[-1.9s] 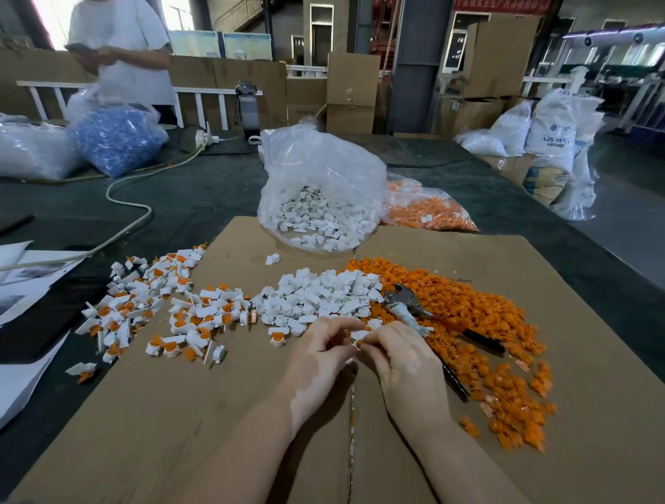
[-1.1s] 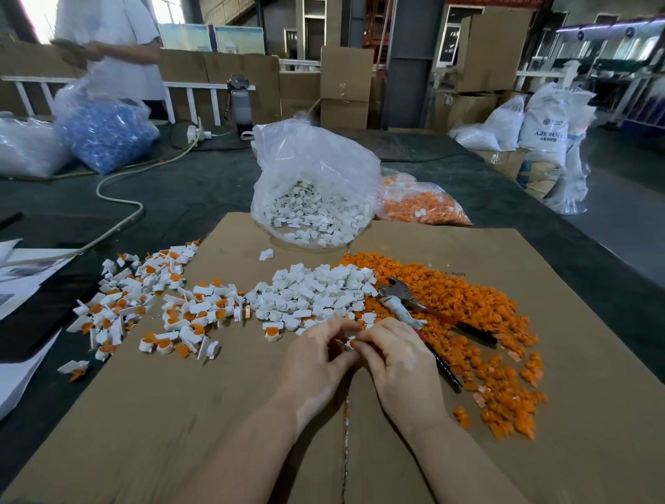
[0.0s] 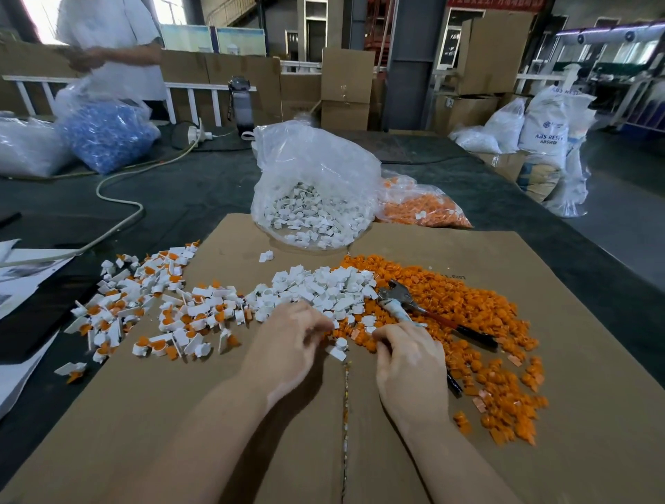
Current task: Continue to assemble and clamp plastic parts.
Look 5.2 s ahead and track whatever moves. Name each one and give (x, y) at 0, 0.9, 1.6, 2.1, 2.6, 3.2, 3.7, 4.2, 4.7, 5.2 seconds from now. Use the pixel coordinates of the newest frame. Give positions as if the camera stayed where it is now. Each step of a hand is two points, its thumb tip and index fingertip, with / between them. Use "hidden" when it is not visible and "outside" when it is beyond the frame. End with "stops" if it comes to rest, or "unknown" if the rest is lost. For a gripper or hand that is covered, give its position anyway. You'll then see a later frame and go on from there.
small white plastic part: (337, 353) (363, 338) (347, 333) (343, 330) (346, 333) (355, 340) (352, 339) (351, 339) (349, 336) (346, 331)
small orange plastic part: hidden hidden (369, 345) (359, 339) (363, 339) (369, 339) (363, 341) (360, 342) (356, 341) hidden
left hand: (322, 323)/(335, 314) (364, 339)/(369, 318) (348, 329)/(351, 323) (345, 330)/(349, 326) (349, 331)/(350, 329) (357, 343)/(357, 343) (355, 344)/(353, 342) (352, 343)/(355, 342) (348, 338)/(357, 324) (352, 332)/(352, 324)
right hand: (380, 348)/(376, 342) (370, 353)/(377, 351) (376, 353)/(378, 346) (352, 357)/(362, 343) (363, 350)/(368, 347) (367, 344)/(363, 327) (363, 346)/(370, 350) (358, 348)/(367, 356) (357, 343)/(349, 323) (370, 331)/(378, 311)

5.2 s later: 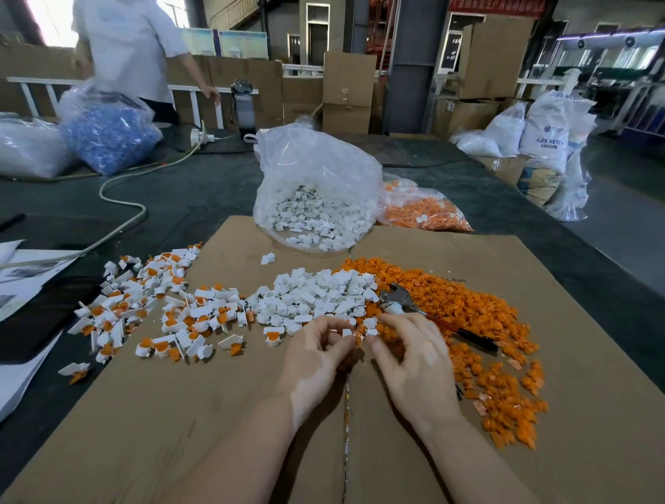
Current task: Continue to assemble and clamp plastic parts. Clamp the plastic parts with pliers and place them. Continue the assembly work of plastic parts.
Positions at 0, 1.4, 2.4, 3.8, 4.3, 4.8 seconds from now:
pliers with red and black handles: (409, 311) (368, 323) (380, 319) (407, 321) stops
small white plastic part: (347, 334) (328, 294) (326, 307) (344, 344) (295, 331) hidden
left hand: (353, 334)/(354, 327) (325, 293)/(325, 298) (327, 305)/(329, 305) (354, 353)/(356, 330) (305, 322)/(307, 321) (291, 321)/(293, 307)
right hand: (371, 334)/(379, 314) (360, 325)/(372, 344) (365, 319)/(388, 329) (354, 349)/(355, 353) (372, 341)/(367, 334) (347, 356)/(346, 345)

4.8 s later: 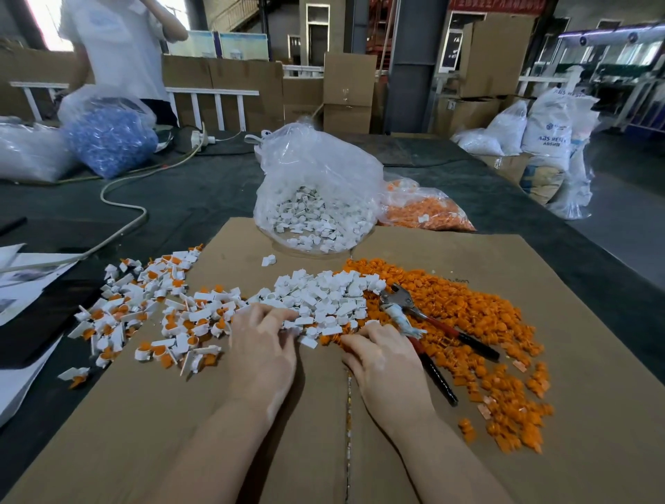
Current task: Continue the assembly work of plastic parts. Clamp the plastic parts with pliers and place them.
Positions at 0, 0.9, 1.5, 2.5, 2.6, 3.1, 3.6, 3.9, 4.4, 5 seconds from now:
pliers with red and black handles: (409, 325) (409, 325) (409, 325) (409, 325) (409, 325) (409, 325) (409, 325) (409, 326) (382, 311) (366, 321)
small white plastic part: hidden (357, 336) (349, 334) (349, 341) (347, 337) (346, 338) (343, 333) (341, 328) (330, 303) (325, 290)
left hand: (292, 323)/(294, 309) (365, 344)/(364, 322) (347, 336)/(350, 334) (350, 346)/(349, 346) (346, 341)/(349, 335) (344, 340)/(355, 329) (350, 333)/(352, 327) (347, 328)/(351, 323) (335, 303)/(336, 298) (320, 288)/(322, 286)
right hand: (348, 359)/(347, 347) (370, 342)/(366, 340) (367, 338)/(364, 337) (354, 342)/(362, 351) (352, 343)/(358, 344) (354, 345)/(345, 328) (360, 341)/(365, 320) (410, 337)/(433, 320) (377, 316)/(395, 342) (360, 329)/(365, 347)

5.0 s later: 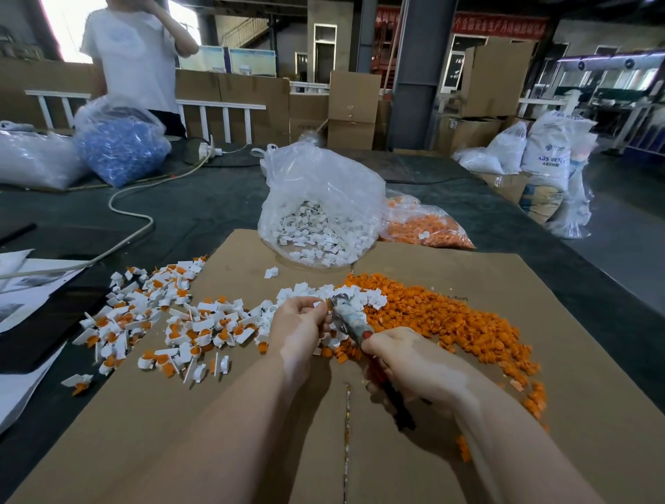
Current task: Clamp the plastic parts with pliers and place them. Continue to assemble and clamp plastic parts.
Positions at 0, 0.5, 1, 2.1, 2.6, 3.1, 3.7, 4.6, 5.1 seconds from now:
pliers with red and black handles: (367, 337) (366, 339) (401, 339) (408, 341) stops
small white plastic part: (326, 304) (329, 306) (339, 337) (348, 354) (275, 337) hidden hidden hidden hidden
small white plastic part: hidden hidden hidden hidden hidden hidden (323, 343) (337, 345) (340, 348)
left hand: (322, 302)/(324, 300) (323, 302)/(325, 300) (334, 333)/(345, 323) (354, 365)/(359, 339) (282, 330)/(287, 325) (290, 331)/(299, 320) (340, 342)/(337, 344) (339, 341)/(341, 343) (338, 343)/(340, 348)
right hand: (360, 344)/(364, 362) (348, 336)/(364, 357) (389, 341)/(420, 330) (357, 362)/(357, 360) (365, 353)/(364, 354) (346, 376)/(335, 352) (363, 383)/(354, 364) (346, 365)/(354, 357) (354, 367)/(361, 365)

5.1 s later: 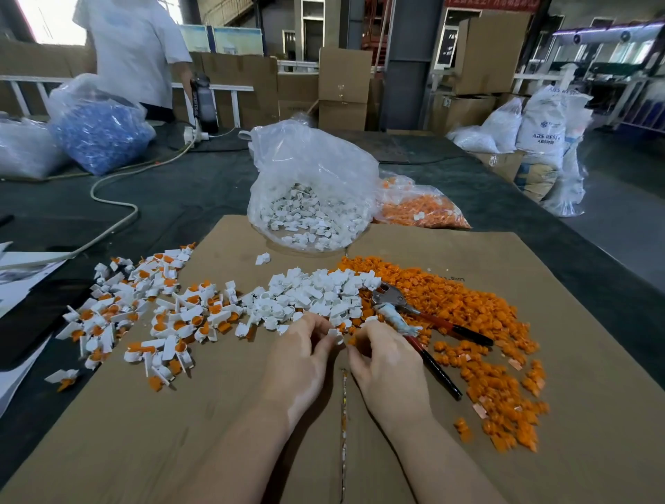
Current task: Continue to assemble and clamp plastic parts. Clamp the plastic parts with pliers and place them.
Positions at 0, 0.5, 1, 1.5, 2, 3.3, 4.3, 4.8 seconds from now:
pliers with red and black handles: (405, 324) (405, 324) (405, 324) (405, 324) (405, 324) (370, 321) (372, 327) (400, 302)
small white plastic part: (335, 334) (341, 338) (342, 337) (340, 335) (337, 335) (327, 306) (319, 314) (338, 331)
left hand: (333, 328)/(335, 333) (342, 337)/(339, 339) (342, 338)/(341, 336) (341, 335)/(342, 335) (334, 333)/(344, 326) (331, 306)/(329, 306) (323, 314)/(322, 310) (331, 324)/(344, 313)
right hand: (349, 352)/(357, 350) (352, 343)/(352, 339) (354, 342)/(354, 342) (345, 342)/(349, 338) (347, 342)/(340, 324) (363, 326)/(381, 350) (347, 331)/(380, 333) (376, 336)/(386, 305)

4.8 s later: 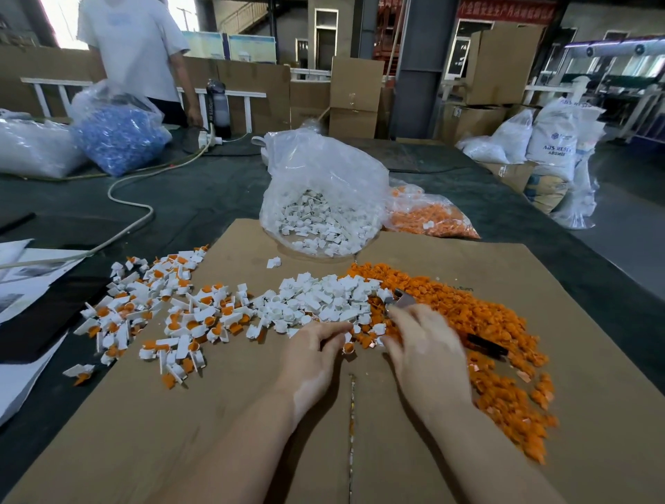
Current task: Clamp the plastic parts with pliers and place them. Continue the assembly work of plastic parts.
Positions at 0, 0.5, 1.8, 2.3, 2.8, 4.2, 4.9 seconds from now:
pliers with red and black handles: (409, 310) (419, 332) stops
small white plastic part: hidden hidden (305, 328) (352, 348) (348, 342) (341, 336) (345, 340)
left hand: (340, 330)/(353, 319) (356, 349)/(357, 326) (312, 322)/(311, 318) (359, 350)/(360, 336) (349, 341)/(355, 328) (343, 338)/(350, 327) (352, 339)/(355, 334)
right hand: (385, 343)/(396, 313) (359, 351)/(359, 349) (375, 350)/(375, 327) (365, 343)/(373, 346) (360, 345)/(365, 335) (348, 355)/(354, 331) (354, 349)/(348, 334)

